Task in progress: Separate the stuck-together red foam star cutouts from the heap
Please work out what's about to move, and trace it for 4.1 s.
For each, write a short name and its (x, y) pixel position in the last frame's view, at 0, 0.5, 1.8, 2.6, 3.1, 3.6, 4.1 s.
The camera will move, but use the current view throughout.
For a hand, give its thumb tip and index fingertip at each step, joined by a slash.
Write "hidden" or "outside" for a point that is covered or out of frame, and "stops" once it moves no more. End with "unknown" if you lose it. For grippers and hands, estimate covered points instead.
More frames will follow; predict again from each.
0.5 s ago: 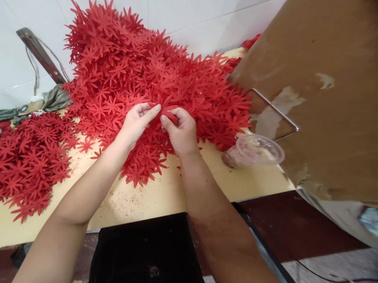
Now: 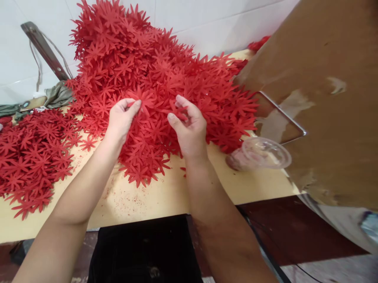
stack of red foam star cutouts: (179, 113) (164, 115) (161, 122) (164, 110) (172, 118) (164, 115) (169, 114)
left hand: (143, 98)/(137, 108) (161, 114)/(153, 126) (158, 123)/(157, 112) (159, 102)/(156, 105) (148, 93)/(143, 81) (162, 120)/(163, 113) (166, 115)/(169, 106)
right hand: (168, 114)/(173, 101) (160, 118)/(162, 120) (156, 119)/(162, 130) (166, 110)/(165, 119) (167, 114)/(172, 111) (164, 114)/(166, 118) (166, 112)/(166, 127)

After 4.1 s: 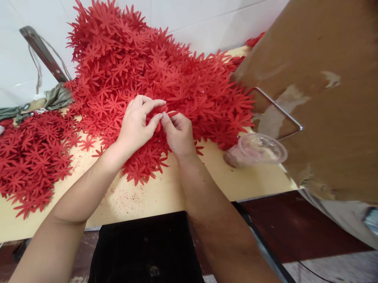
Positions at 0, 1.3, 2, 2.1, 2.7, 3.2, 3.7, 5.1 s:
stack of red foam star cutouts: (164, 113) (174, 115) (166, 109) (169, 112) (164, 113) (165, 119) (155, 121) (149, 124)
left hand: (162, 114)/(165, 105) (137, 86)/(131, 81) (168, 109)/(160, 109) (166, 105)/(159, 113) (163, 112)/(152, 121) (164, 120)/(157, 126) (153, 125)/(151, 128) (147, 127)/(148, 126)
right hand: (160, 111)/(162, 125) (166, 108)/(170, 114) (165, 112)/(165, 122) (166, 110)/(166, 122) (159, 115)/(161, 116) (162, 116)/(166, 126) (157, 118)/(158, 119) (144, 127)/(149, 123)

